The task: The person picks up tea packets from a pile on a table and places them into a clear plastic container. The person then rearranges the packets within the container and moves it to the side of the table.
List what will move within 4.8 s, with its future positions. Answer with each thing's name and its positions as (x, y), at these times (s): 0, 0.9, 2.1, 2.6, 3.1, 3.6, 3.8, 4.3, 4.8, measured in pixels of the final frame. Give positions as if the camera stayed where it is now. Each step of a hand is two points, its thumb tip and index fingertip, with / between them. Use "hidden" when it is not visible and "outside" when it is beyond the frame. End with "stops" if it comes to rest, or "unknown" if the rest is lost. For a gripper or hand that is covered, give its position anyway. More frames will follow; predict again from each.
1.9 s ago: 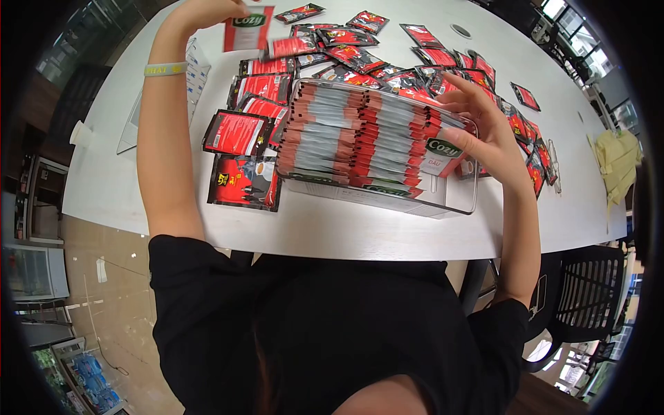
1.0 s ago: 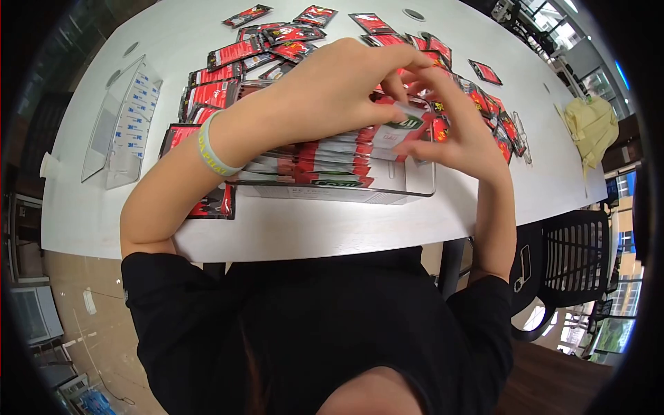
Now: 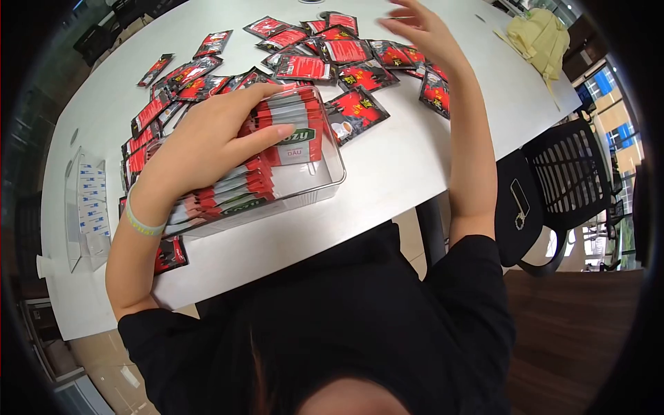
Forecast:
red Cozy tea packet: hidden (420, 53) (294, 67) (266, 84) (286, 73) (294, 151) (293, 153) (291, 144) (297, 153)
left hand: (287, 131)/(272, 89) (286, 131)/(268, 96) (273, 94)/(258, 59) (281, 122)/(275, 81) (294, 159)/(268, 29) (266, 140)/(262, 52) (267, 137)/(261, 55) (271, 142)/(250, 77) (280, 141)/(261, 63)
right hand: (381, 25)/(385, 3) (407, 44)/(407, 43) (324, 71)/(325, 81) (284, 99)/(256, 90) (305, 74)/(287, 39) (293, 131)/(276, 107) (308, 173)/(264, 58) (311, 147)/(254, 66) (305, 53)/(307, 12)

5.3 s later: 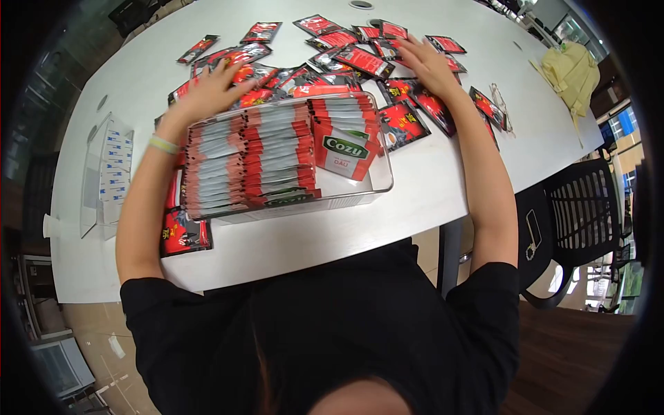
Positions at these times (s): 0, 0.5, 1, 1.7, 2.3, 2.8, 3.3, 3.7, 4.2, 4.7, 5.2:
red Cozy tea packet: hidden hidden hidden hidden (389, 114) (389, 114) (389, 114) (390, 141) (411, 91) (350, 152) (341, 157)
pile of red and black sachets: (316, 71) (284, 73) (262, 76) (268, 77) (297, 72) (306, 78) (319, 75) (303, 67) stops
left hand: (243, 88)/(234, 63) (235, 75)/(232, 58) (185, 58)/(185, 52) (173, 83)/(173, 73) (228, 88)/(216, 56) (194, 65)/(181, 54) (233, 48)/(231, 50) (211, 53)/(207, 45) (222, 106)/(213, 81) stops
right hand: (401, 53)/(397, 38) (334, 93)/(318, 66) (337, 101)/(323, 69) (371, 63)/(382, 40) (387, 48)/(389, 39) (433, 52)/(430, 39) (344, 38)/(341, 29) (387, 157)/(384, 120) (442, 77)/(427, 71) (391, 151)/(387, 139) (347, 146)/(332, 128)

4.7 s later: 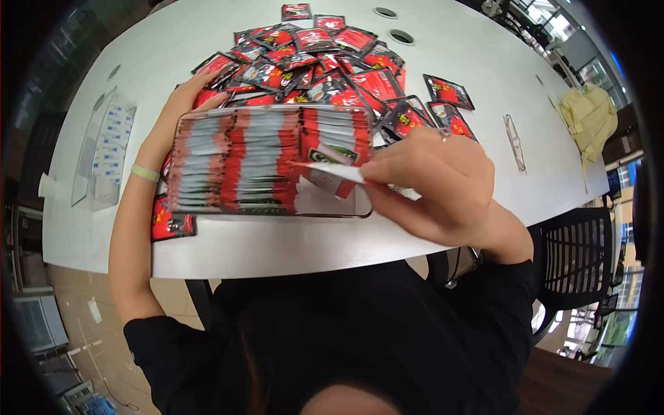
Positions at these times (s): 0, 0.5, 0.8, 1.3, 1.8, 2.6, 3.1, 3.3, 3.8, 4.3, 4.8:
red Cozy tea packet: (400, 79) (400, 79) (400, 79) (407, 79) (412, 78) (418, 65) (427, 61) (423, 77) (390, 109) (322, 172) (326, 175)
red and black coffee sachet: (448, 91) (448, 91) (448, 91) (409, 64) (402, 52) stops
right hand: (374, 179)/(368, 168) (334, 162)/(318, 143) (324, 164)/(320, 98) (418, 83)/(425, 84) (414, 86)/(416, 72) (425, 60)/(422, 55) (441, 56)/(437, 46) (430, 76)/(427, 68) (395, 101)/(423, 34) (331, 181)/(319, 158) (339, 167)/(300, 119)

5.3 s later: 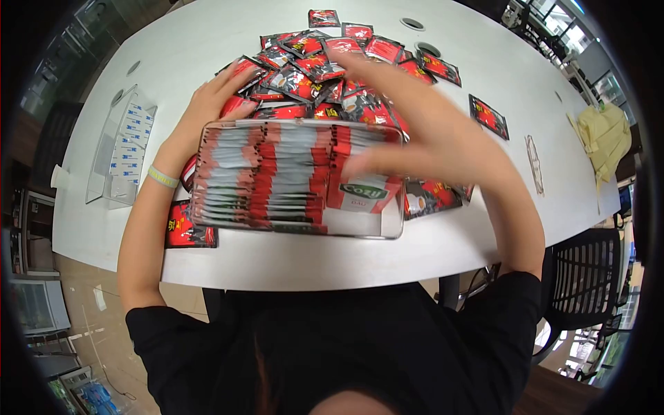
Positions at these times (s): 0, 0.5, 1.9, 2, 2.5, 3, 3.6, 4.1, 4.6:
clear plastic container of tea packets: (299, 178) (299, 178) (299, 178) (307, 187) (297, 185) (306, 196) stops
pile of red and black sachets: (322, 77) (314, 82) (341, 93) stops
left hand: (250, 106)/(251, 70) (250, 98)/(249, 66) (251, 78)/(272, 76) (250, 83)/(278, 83) (305, 154)/(313, 126) (293, 212)/(312, 126) (290, 205)/(314, 126) (289, 205)/(314, 128) (290, 205)/(312, 132)
right hand: (347, 177)/(334, 58) (355, 67)/(359, 46) (410, 257)/(404, 164) (400, 234)/(401, 166) (360, 260)/(363, 230) (361, 236)/(351, 224) (358, 246)/(344, 237) (353, 244)/(343, 220) (353, 240)/(345, 226)

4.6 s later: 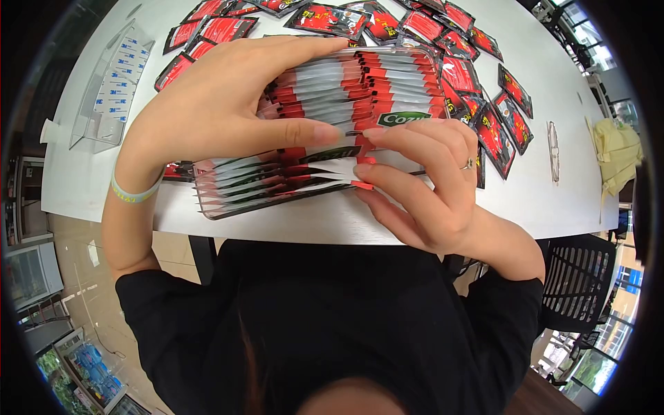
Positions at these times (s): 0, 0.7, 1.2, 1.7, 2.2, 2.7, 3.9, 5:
left hand: (299, 134)/(336, 51) (301, 130)/(335, 48) (299, 126)/(339, 47) (306, 124)/(336, 47) (307, 124)/(338, 48) (309, 124)/(339, 47) (310, 125)/(340, 46) (302, 120)/(331, 50)
right hand: (372, 186)/(369, 164) (371, 185)/(364, 172) (372, 184)/(364, 171) (365, 192)/(355, 163) (360, 192)/(359, 157) stops

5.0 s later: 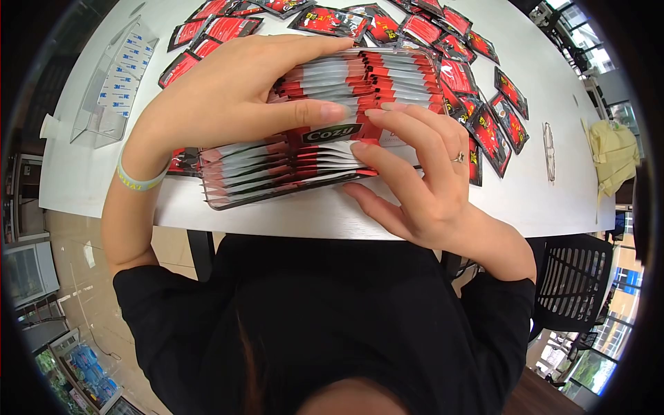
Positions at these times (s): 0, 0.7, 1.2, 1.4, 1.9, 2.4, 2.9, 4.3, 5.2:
left hand: (309, 114)/(337, 49) (313, 112)/(342, 46) (312, 127)/(348, 43) (314, 125)/(347, 42) (313, 114)/(345, 45) (317, 110)/(347, 44) (317, 99)/(347, 44) (313, 91)/(341, 43) (311, 89)/(344, 43)
right hand: (361, 184)/(364, 150) (361, 177)/(361, 152) (359, 189)/(362, 144) (361, 189)/(362, 150) (363, 189)/(361, 149) (358, 192)/(359, 146) (355, 188)/(361, 142) (377, 172)/(397, 116) (375, 187)/(393, 133)

